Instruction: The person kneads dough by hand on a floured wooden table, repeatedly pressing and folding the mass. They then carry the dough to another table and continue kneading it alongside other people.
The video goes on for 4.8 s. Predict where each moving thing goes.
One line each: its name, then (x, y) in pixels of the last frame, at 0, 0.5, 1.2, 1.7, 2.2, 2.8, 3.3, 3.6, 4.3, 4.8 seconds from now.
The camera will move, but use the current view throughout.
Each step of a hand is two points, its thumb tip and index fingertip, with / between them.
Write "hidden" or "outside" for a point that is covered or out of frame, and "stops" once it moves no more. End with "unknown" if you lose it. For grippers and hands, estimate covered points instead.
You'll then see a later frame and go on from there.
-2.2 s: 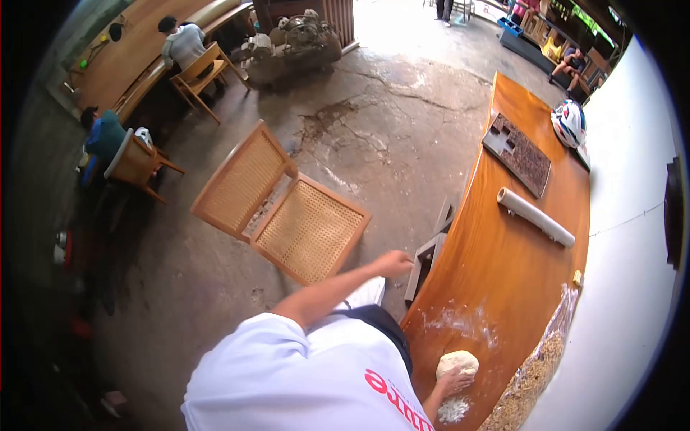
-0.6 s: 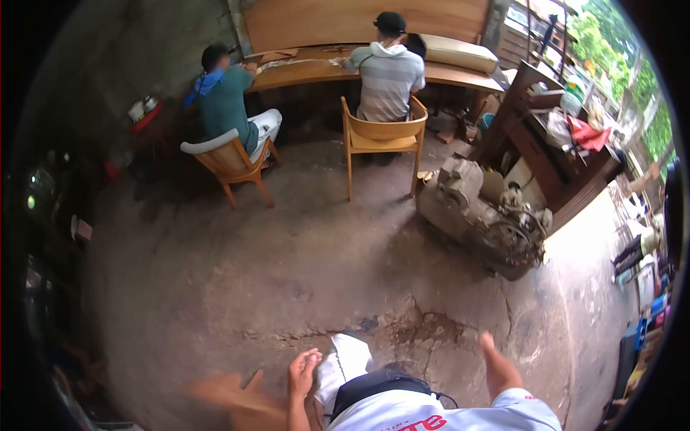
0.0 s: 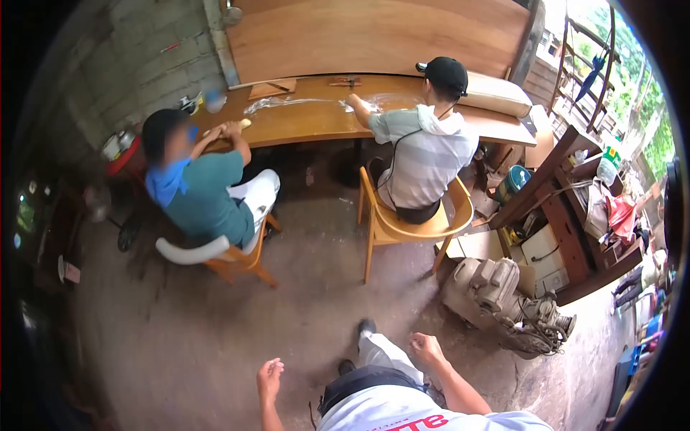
large pale dough ball: hidden (405, 117) (405, 117) (405, 117) (405, 117) (405, 121) (410, 99) (364, 81) (379, 86) (368, 82)
left hand: (278, 365)/(279, 360) (264, 274)/(265, 277) (231, 172)/(227, 172) (241, 116)/(237, 112) (242, 118)/(237, 116) (290, 130)/(286, 136) (341, 78)/(342, 84) (364, 67)/(365, 73) (380, 76)/(376, 74) (373, 74)/(369, 65)
right hand: (410, 342)/(409, 338) (358, 178)/(357, 179) (359, 90)/(362, 92) (396, 110)/(408, 106) (400, 113)/(407, 110) (399, 117)/(410, 114) (416, 93)/(412, 90) (371, 74)/(369, 81) (388, 81)/(380, 81) (375, 81)/(373, 83)

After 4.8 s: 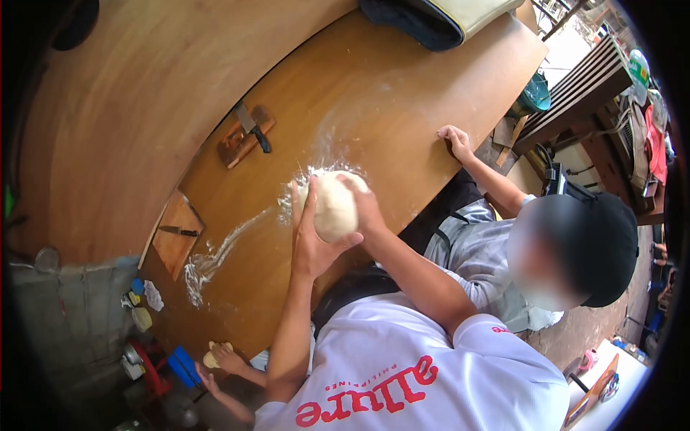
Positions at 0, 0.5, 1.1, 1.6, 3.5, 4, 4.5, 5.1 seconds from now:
large pale dough ball: (335, 207) (276, 258) (274, 289) (268, 311) (306, 270) (301, 270) (308, 275) (313, 268)
left hand: (359, 232)/(307, 181) (245, 257)/(264, 232) (264, 281)/(270, 266) (256, 306)/(261, 292) (301, 307)/(300, 302) (277, 278)/(284, 256) (295, 278)/(298, 261) (295, 278)/(297, 259)
right hand: (340, 179)/(332, 178) (273, 246)/(284, 206) (279, 226)/(278, 222) (307, 197)/(319, 172) (392, 163)/(398, 156) (410, 105)/(412, 105) (408, 164)/(409, 160) (410, 131)/(410, 117)

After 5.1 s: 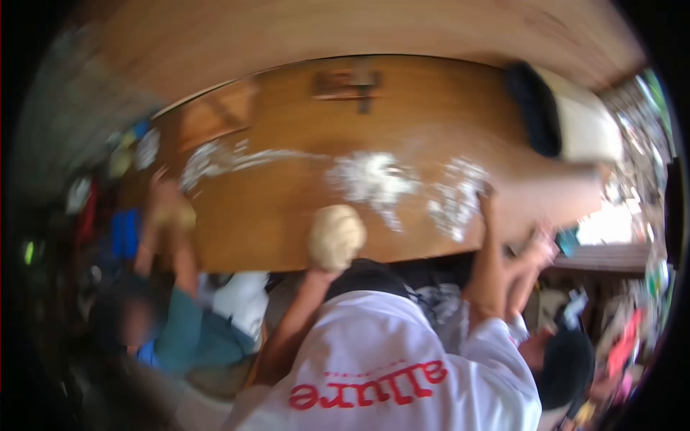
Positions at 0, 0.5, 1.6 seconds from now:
large pale dough ball: (336, 237) (323, 242) (431, 214)
left hand: (319, 234)/(334, 219) (323, 240)/(332, 225) (457, 213)/(461, 186)
right hand: (476, 190)/(483, 181) (448, 184)/(459, 177) (443, 215)/(431, 199)

